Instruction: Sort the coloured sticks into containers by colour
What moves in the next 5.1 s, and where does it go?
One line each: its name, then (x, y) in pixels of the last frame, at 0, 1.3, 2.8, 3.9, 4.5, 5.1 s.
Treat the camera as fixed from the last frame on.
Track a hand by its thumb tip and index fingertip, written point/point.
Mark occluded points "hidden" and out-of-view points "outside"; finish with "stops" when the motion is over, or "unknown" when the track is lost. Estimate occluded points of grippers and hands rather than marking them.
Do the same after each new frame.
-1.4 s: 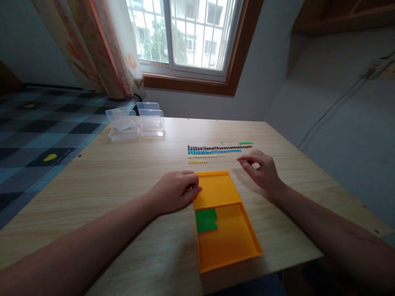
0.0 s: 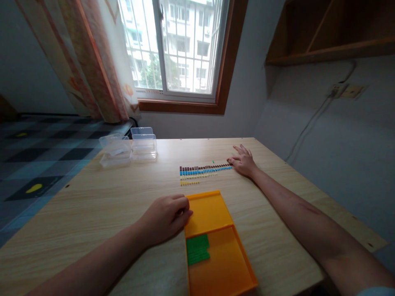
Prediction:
small bunch of green sticks: hidden hidden (220, 254) (211, 254) stops
right hand: (230, 159)/(228, 160) (230, 155)/(228, 154) (221, 250)/(229, 259) (215, 252)/(219, 257) (217, 252)/(218, 260) (218, 255)/(219, 264)

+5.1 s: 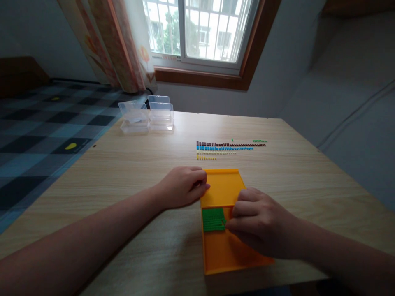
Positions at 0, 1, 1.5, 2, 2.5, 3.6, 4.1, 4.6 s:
right hand: (231, 226)/(231, 234) (232, 233)/(232, 239) (232, 232)/(229, 237) (231, 227)/(231, 231) (233, 226)/(232, 232) (230, 237)/(229, 240) (228, 234)/(225, 239) (234, 224)/(228, 228)

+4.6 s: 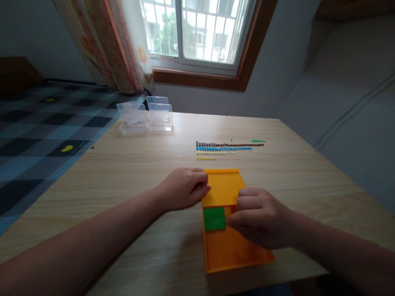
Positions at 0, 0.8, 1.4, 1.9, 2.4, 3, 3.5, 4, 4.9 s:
single green stick: (231, 141) (231, 141) hidden hidden (234, 226) (231, 227) (227, 225) hidden hidden
right hand: (235, 223)/(230, 227) (232, 136)/(231, 136) (232, 140)/(231, 141) (245, 218)/(244, 219) (235, 229)/(235, 228) (239, 232)/(234, 233) (236, 229)/(229, 230) (238, 233)/(231, 235) (235, 227)/(230, 230)

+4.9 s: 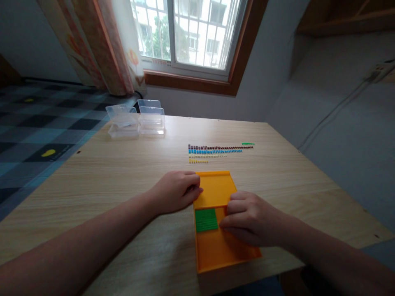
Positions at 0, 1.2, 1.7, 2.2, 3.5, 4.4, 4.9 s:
small bunch of green sticks: (243, 144) (243, 144) (243, 144) hidden hidden (224, 219) (219, 215)
left hand: (200, 189)/(193, 194) (195, 182)/(187, 190) (195, 183)/(188, 190) (195, 184)/(188, 191) (197, 186)/(189, 192) stops
right hand: (225, 227)/(222, 231) (252, 129)/(253, 127) (242, 136)/(241, 135) (239, 140)/(238, 138) (240, 146)/(239, 146) (231, 215)/(224, 218) (228, 217)/(221, 222)

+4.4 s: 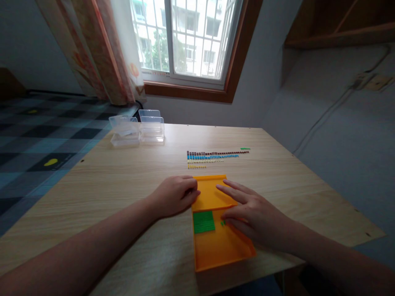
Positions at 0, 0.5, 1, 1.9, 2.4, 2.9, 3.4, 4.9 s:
small bunch of green sticks: (223, 223) (217, 219) (214, 214) (214, 216) (225, 222) (220, 222) (214, 219) hidden
right hand: (229, 218)/(222, 221) (225, 219)/(219, 226) (224, 214)/(217, 219) (222, 216)/(215, 219) (236, 219)/(226, 223) (230, 222)/(222, 225) (225, 218)/(216, 221) (250, 141)/(251, 141)

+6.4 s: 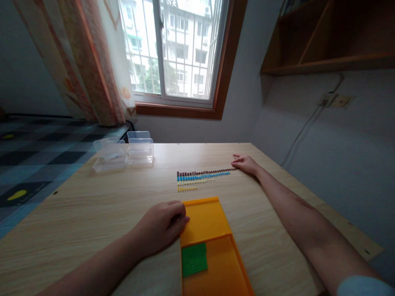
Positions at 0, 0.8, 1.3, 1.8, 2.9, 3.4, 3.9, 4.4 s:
right hand: (232, 160)/(231, 157) (240, 165)/(239, 163) (219, 263)/(216, 262) (223, 263)/(218, 262) (225, 279)/(212, 264) (224, 276)/(211, 263) (228, 264)/(221, 269) (226, 261)/(215, 264)

